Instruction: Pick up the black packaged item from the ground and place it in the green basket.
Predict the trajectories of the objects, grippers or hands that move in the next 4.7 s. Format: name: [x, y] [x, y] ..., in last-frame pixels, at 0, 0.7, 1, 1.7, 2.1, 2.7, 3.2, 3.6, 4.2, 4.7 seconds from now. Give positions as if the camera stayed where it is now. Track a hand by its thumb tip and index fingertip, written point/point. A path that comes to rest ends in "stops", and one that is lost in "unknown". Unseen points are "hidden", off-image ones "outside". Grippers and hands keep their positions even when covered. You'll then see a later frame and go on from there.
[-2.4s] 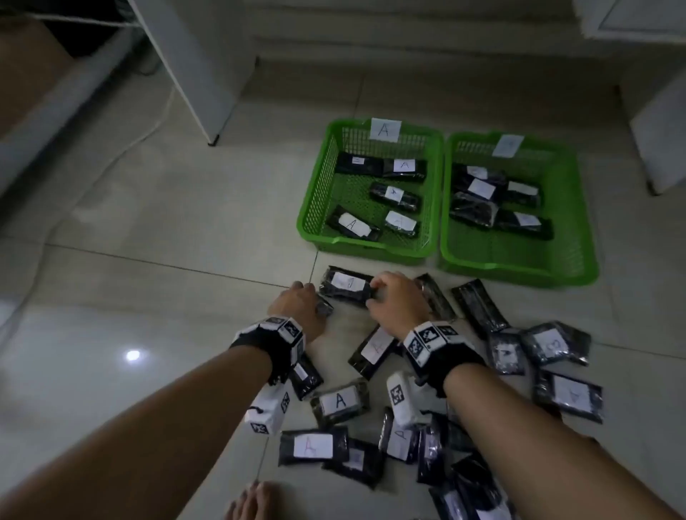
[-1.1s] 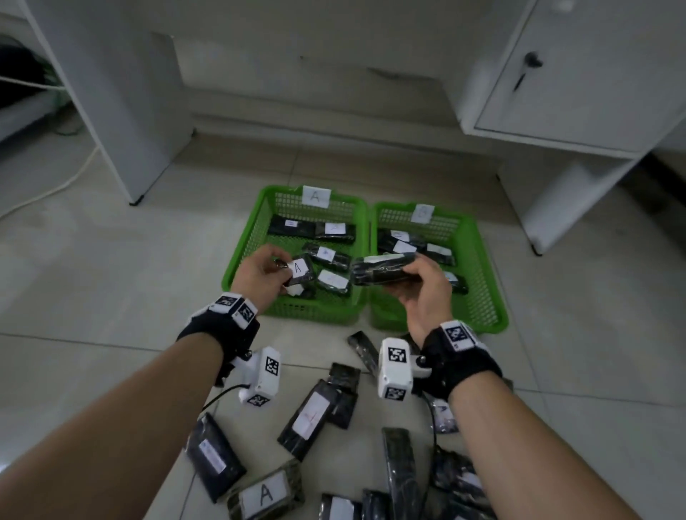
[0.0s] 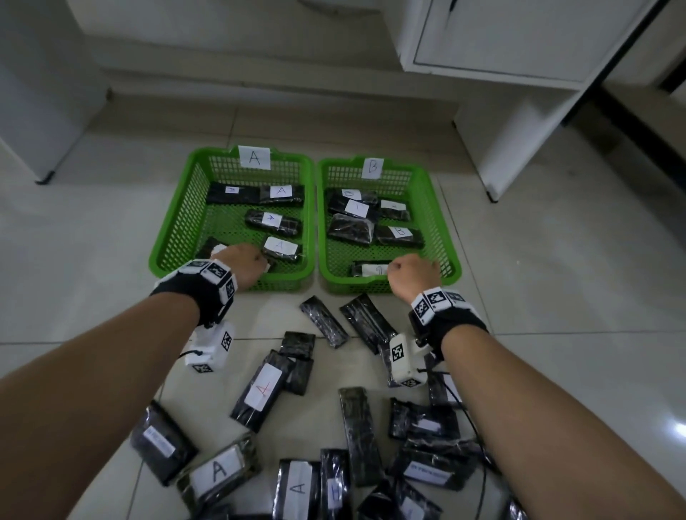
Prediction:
slim black packet labelled A: [324, 321] [334, 333] [325, 331] [315, 273] [280, 233] [273, 241] [274, 250] stops
black packet labelled B: [368, 322] [361, 321] [372, 320] [381, 272] [373, 250] [338, 259] stops
small shiny packet labelled A: [399, 367] [399, 367] [399, 367] [399, 367] [399, 367] [399, 367] [399, 367] [399, 367] [391, 346] [369, 276]
small black packet labelled B: [431, 343] [431, 343] [431, 343] [431, 343] [431, 343] [431, 343] [431, 343] [431, 343] [435, 346] [427, 283]
left hand: [263, 256]/[258, 263] [321, 333]/[336, 320] [307, 331]/[323, 317] [295, 266]/[309, 276] [264, 240]/[271, 227] [274, 262]/[282, 258] [326, 255]/[327, 253] [416, 358]/[410, 337] [389, 343]/[394, 327] [355, 281]/[362, 253]
right hand: [395, 265]/[395, 285] [364, 351]/[373, 318] [391, 326]/[390, 329] [393, 289]/[388, 285] [384, 257]/[380, 258] [343, 256]/[347, 271] [436, 282]/[433, 276] [468, 368]/[471, 347] [440, 367]/[435, 326] [415, 305]/[439, 278]

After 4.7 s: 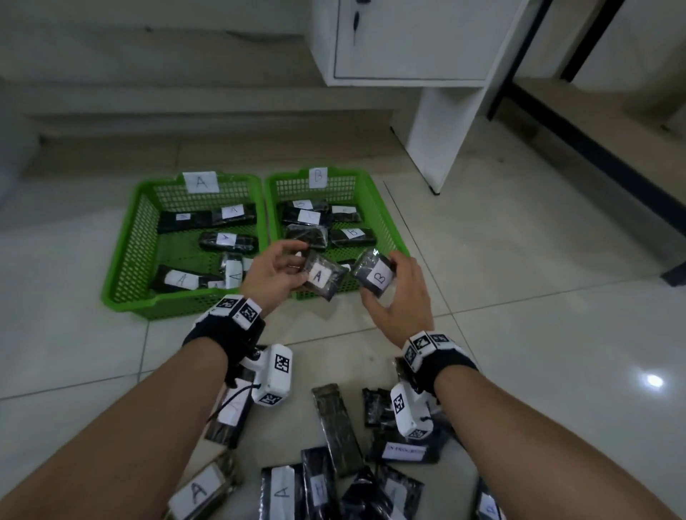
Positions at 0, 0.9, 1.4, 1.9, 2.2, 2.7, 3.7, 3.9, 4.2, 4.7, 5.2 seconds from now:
small shiny packet labelled A: [322, 276] [266, 278] [241, 279] [241, 279] [241, 279] [241, 279] [241, 279] hidden hidden hidden hidden
small black packet labelled B: [375, 272] [326, 266] [326, 266] [326, 266] [326, 266] hidden hidden hidden hidden hidden hidden
small dark packet with red B label: [414, 321] [414, 321] [414, 321] [415, 326] [411, 312] [354, 265] [316, 265] [309, 264] stops
black packet labelled A: hidden hidden [424, 369] [437, 372] [462, 345] [425, 297] [271, 256] [225, 257] [221, 269] [222, 282] [222, 282]
long black packet with red A label: [230, 407] [230, 407] [230, 407] [230, 407] [230, 407] [230, 407] [230, 407] [229, 402] [228, 379] [160, 272] [183, 272]
tiny black packet labelled A: [263, 355] [263, 355] [263, 355] [263, 355] [263, 355] [263, 355] [263, 355] [263, 355] [263, 355] [263, 355] [265, 337]
left hand: [308, 281]/[311, 254] [247, 258]/[246, 256] [381, 321]/[388, 321] [408, 345]/[414, 315] [401, 307]/[400, 303] [332, 262]/[341, 255] [241, 319]/[228, 324] [250, 412]/[224, 377] [229, 411]/[224, 376] [164, 294]/[139, 265] [193, 276]/[173, 267]
right hand: [368, 295]/[386, 266] [351, 265]/[355, 261] [445, 358]/[444, 343] [441, 394]/[441, 361] [456, 365]/[469, 356] [415, 323]/[435, 304] [277, 277]/[298, 254] [234, 271]/[255, 251] [224, 279]/[244, 259] [254, 284]/[254, 273] [269, 341]/[268, 337]

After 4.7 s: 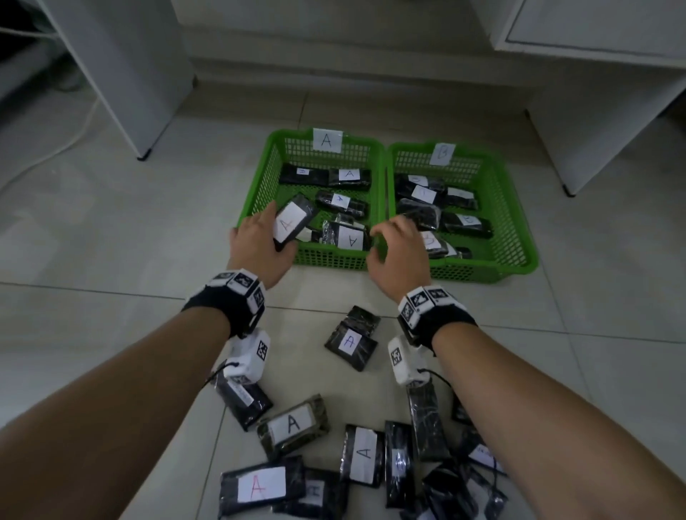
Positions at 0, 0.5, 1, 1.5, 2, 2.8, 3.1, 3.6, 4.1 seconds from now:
long black packet with red A label: [292, 220] [305, 224] [308, 231] [290, 228] [290, 228] [290, 228] [290, 228] hidden hidden
tiny black packet labelled A: [361, 319] [366, 304] [375, 251] [356, 228] [343, 235] [343, 235] [343, 235] hidden hidden
square black packet labelled A: [350, 344] [350, 344] [350, 344] [359, 347] [318, 239] [301, 232] stops
black packet with A label and strip label: [243, 397] [243, 397] [243, 397] [243, 397] [243, 397] [236, 403] [234, 389] [225, 250] [277, 218]
olive-black packet labelled A: [293, 425] [293, 425] [293, 425] [293, 425] [293, 425] [291, 427] [289, 370] [310, 247] [344, 220]
left hand: [293, 241]/[275, 209] [315, 230]/[299, 217] [293, 225]/[307, 227] [352, 354]/[366, 329] [319, 258]/[309, 240] [223, 399]/[242, 359] [226, 393]/[238, 362] [211, 255]/[222, 254] [261, 223]/[272, 223]
right hand: [371, 250]/[373, 240] [372, 310]/[370, 306] [393, 253]/[391, 238] [361, 240]/[361, 218] [387, 269]/[381, 255] [304, 447]/[294, 409] [301, 390]/[294, 363] [307, 276]/[314, 248] [341, 236]/[355, 217]

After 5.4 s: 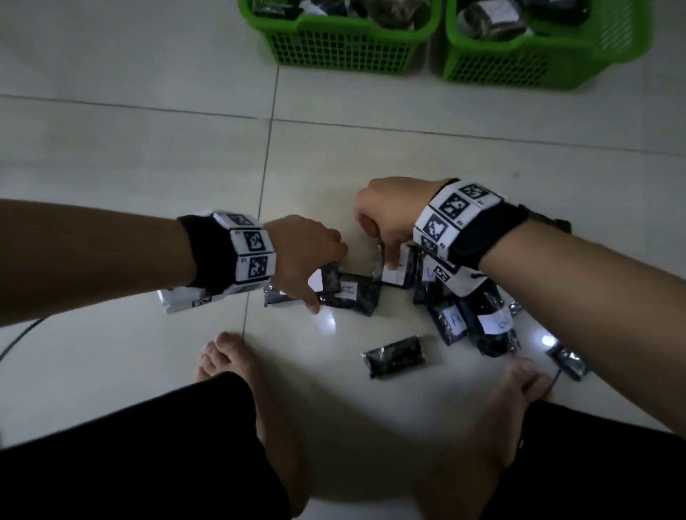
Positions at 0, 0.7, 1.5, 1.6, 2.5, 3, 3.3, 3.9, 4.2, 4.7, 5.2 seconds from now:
wide black packet with red A label: [302, 283] [243, 38] outside outside hidden hidden hidden hidden hidden hidden hidden
black packet with large A label: [397, 267] [348, 60] outside outside hidden hidden hidden hidden hidden hidden hidden
long olive-black packet labelled A: [465, 216] [465, 216] [465, 216] [465, 216] [465, 216] [473, 245] [469, 235] [474, 38] outside outside outside
black packet labelled B and IN PROGRESS: [522, 262] [522, 262] hidden hidden hidden [523, 270] [554, 249] [515, 178] [520, 117] [445, 47] outside
long dark packet labelled B: hidden hidden hidden hidden hidden hidden hidden [551, 163] [560, 105] [511, 47] outside
left hand: [319, 314]/[328, 263] [273, 10]/[274, 18] outside outside outside [428, 228]/[480, 215] [435, 225]/[449, 213] [448, 45]/[457, 93] outside outside outside
right hand: [394, 276]/[383, 243] [370, 74]/[364, 50] outside outside [458, 131]/[465, 108] [526, 287]/[555, 247] [545, 264]/[566, 253] [538, 152]/[510, 180] [540, 103]/[475, 111] [467, 57]/[463, 52] outside

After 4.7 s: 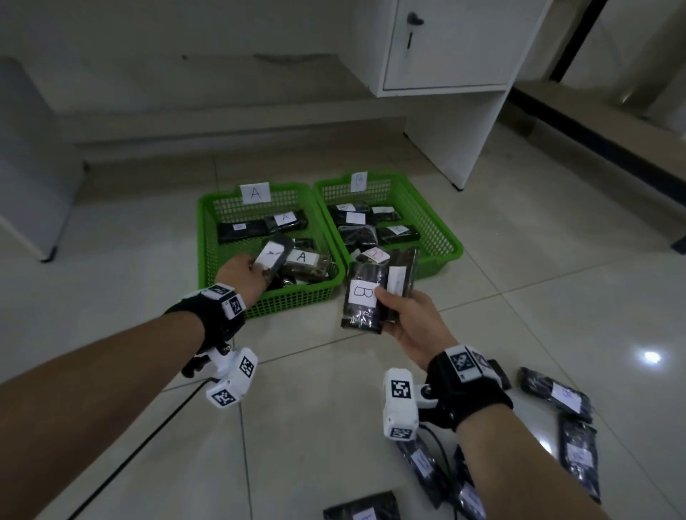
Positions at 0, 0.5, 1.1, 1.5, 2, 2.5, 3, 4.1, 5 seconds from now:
black packet labelled B and IN PROGRESS: [363, 296] [385, 230] hidden hidden hidden hidden hidden hidden hidden
long dark packet labelled B: [399, 281] [415, 209] [396, 242] [384, 257] [370, 258] [374, 246] stops
crinkled black packet labelled B: [471, 377] [471, 377] [471, 377] hidden hidden hidden [478, 382] [425, 315] [395, 244]
narrow glossy black packet: [422, 466] [422, 466] [422, 466] [422, 466] [422, 466] [422, 466] [421, 464] [352, 292] [304, 242]
left hand: [258, 263]/[256, 268] [273, 262]/[256, 255] [344, 296]/[337, 274] [333, 315]/[337, 282] [329, 315]/[335, 293] [335, 332]/[344, 314] [411, 447]/[428, 431] [342, 306]/[343, 310] [303, 263]/[291, 239]
right hand: [378, 296]/[373, 291] [400, 225]/[412, 218] [401, 257]/[409, 239] [395, 266]/[397, 248] [392, 268]/[389, 264] [388, 270]/[384, 257] [508, 392]/[494, 369] [415, 326]/[414, 317] [384, 262]/[404, 248]

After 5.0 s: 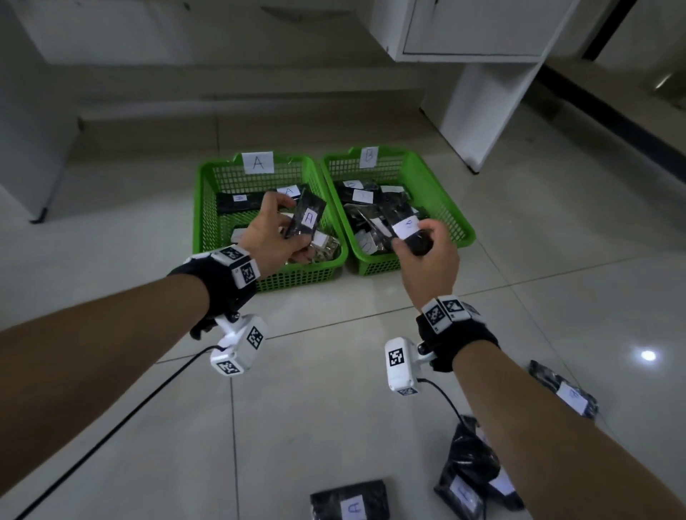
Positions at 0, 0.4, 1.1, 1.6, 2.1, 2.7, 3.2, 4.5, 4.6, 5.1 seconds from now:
crinkled black packet labelled B: [405, 225] [426, 212] [441, 232] hidden hidden hidden hidden hidden hidden hidden
narrow glossy black packet: [307, 218] [310, 202] hidden hidden hidden hidden hidden hidden hidden hidden
large black packet with loose B label: [485, 467] [485, 467] [485, 467] [492, 467] [490, 402] [407, 251] [352, 225] [396, 216] [395, 213] [384, 225]
slim black packet labelled B: [564, 390] [564, 390] [564, 390] [564, 390] [564, 390] [467, 295] [412, 241] [438, 230] [438, 230] hidden
flat black packet labelled B: hidden hidden hidden [580, 469] [567, 469] [481, 363] [421, 308] [432, 210] [430, 210] [426, 227]
left hand: [304, 240]/[292, 213] [325, 210]/[317, 202] [418, 273]/[413, 272] [506, 484]/[505, 435] [495, 401]/[475, 403] [410, 276]/[395, 263] [343, 255]/[338, 213] [415, 227]/[385, 213] [411, 225]/[382, 212] [388, 250]/[365, 225]
right hand: [391, 244]/[413, 230] [414, 228]/[429, 221] [496, 306]/[503, 295] [569, 451]/[568, 410] [584, 406]/[583, 404] [453, 317]/[477, 307] [397, 257]/[419, 256] [459, 200]/[451, 193] [454, 203]/[449, 191] [458, 253]/[435, 246]

